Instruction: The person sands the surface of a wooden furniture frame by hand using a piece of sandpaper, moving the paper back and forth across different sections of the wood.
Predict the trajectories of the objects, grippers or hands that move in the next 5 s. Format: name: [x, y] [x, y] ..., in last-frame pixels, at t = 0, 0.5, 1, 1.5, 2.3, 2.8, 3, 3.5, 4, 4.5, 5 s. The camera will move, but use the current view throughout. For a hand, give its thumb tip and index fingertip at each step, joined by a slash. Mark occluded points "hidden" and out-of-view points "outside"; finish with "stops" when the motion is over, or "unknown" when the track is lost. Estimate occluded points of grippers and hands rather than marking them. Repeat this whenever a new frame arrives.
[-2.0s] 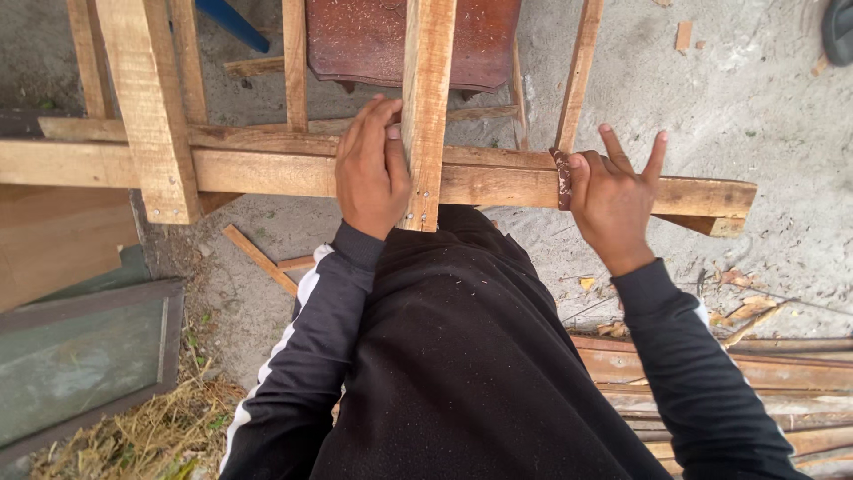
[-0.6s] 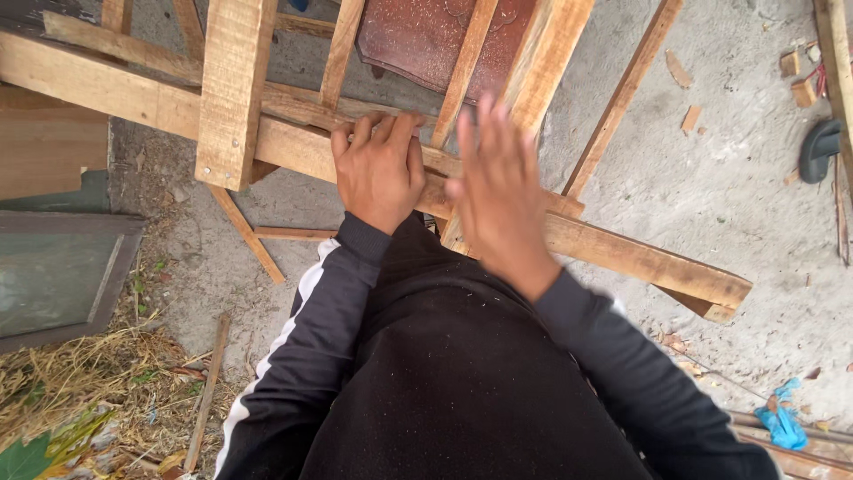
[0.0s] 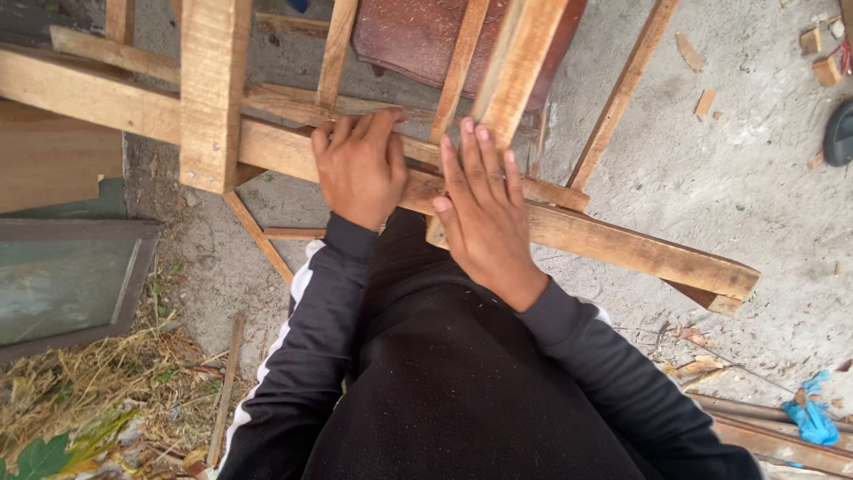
reddish-brown sandpaper piece: hidden hidden hidden [637, 247] [667, 298] [635, 281] [635, 278] [620, 275] [628, 284] [615, 271] [641, 279]
left hand: [392, 133]/[400, 117] [451, 154]/[454, 136] [535, 209]/[539, 202] [540, 219]/[540, 205] [542, 219]/[543, 209] [540, 217]/[537, 207] [540, 217]/[537, 207] [542, 219]/[539, 209] [544, 218]/[540, 208] [540, 221]/[539, 211] [555, 218]/[554, 207]
right hand: [439, 201]/[447, 143] [546, 176]/[560, 136] [673, 228]/[670, 211] [680, 243]/[690, 221] [681, 316]/[666, 308] [638, 288]/[655, 282] [635, 279]/[661, 285] [633, 273]/[638, 260] [641, 282]/[653, 284] [621, 273]/[631, 272] [656, 292]/[661, 282]

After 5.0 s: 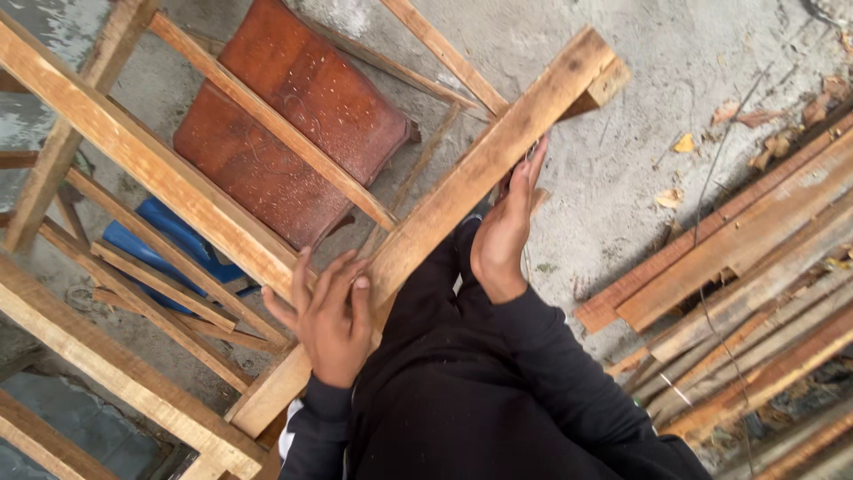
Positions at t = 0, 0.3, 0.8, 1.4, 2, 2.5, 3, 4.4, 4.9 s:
reddish-brown sandpaper piece: [513, 173] hidden hidden hidden [533, 139] hidden hidden [456, 246] [428, 263]
left hand: [360, 273]/[362, 260] [350, 255]/[357, 245] [355, 262]/[364, 254] [405, 285]/[404, 242] [401, 279]/[406, 242] [400, 278]/[404, 241] [379, 276]/[384, 255] [358, 271]/[363, 258] [355, 273]/[361, 264]
right hand: [525, 174]/[542, 142] [515, 175]/[542, 146] [497, 200]/[522, 167] [474, 213]/[505, 182] [514, 158]/[552, 136] [539, 141]/[573, 117] [537, 153]/[516, 125] [465, 243]/[474, 230] [448, 252]/[421, 265]

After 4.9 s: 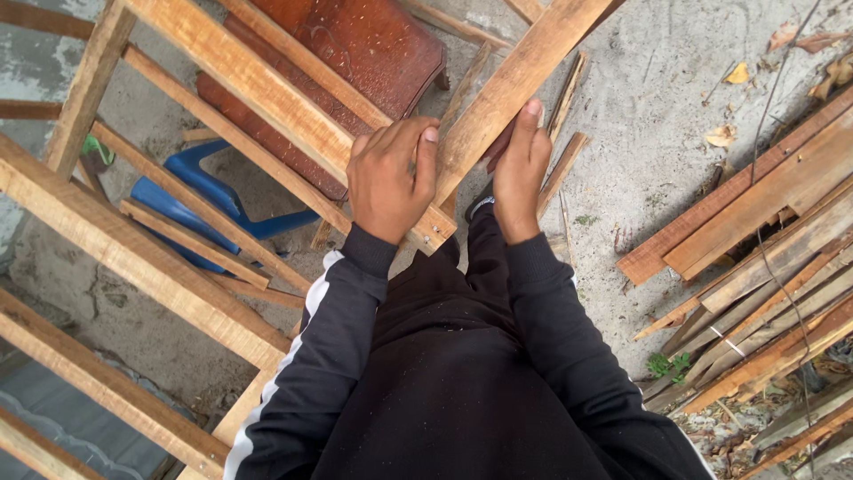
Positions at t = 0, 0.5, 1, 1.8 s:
reddish-brown sandpaper piece: [501, 143] [476, 180] [465, 192] hidden
left hand: [429, 133]/[432, 128] [427, 129]/[432, 123] [428, 125]/[432, 119] [285, 320]/[287, 308]
right hand: [528, 121]/[490, 150] [519, 127]/[487, 158] [508, 131]/[478, 161] [409, 201]/[422, 192]

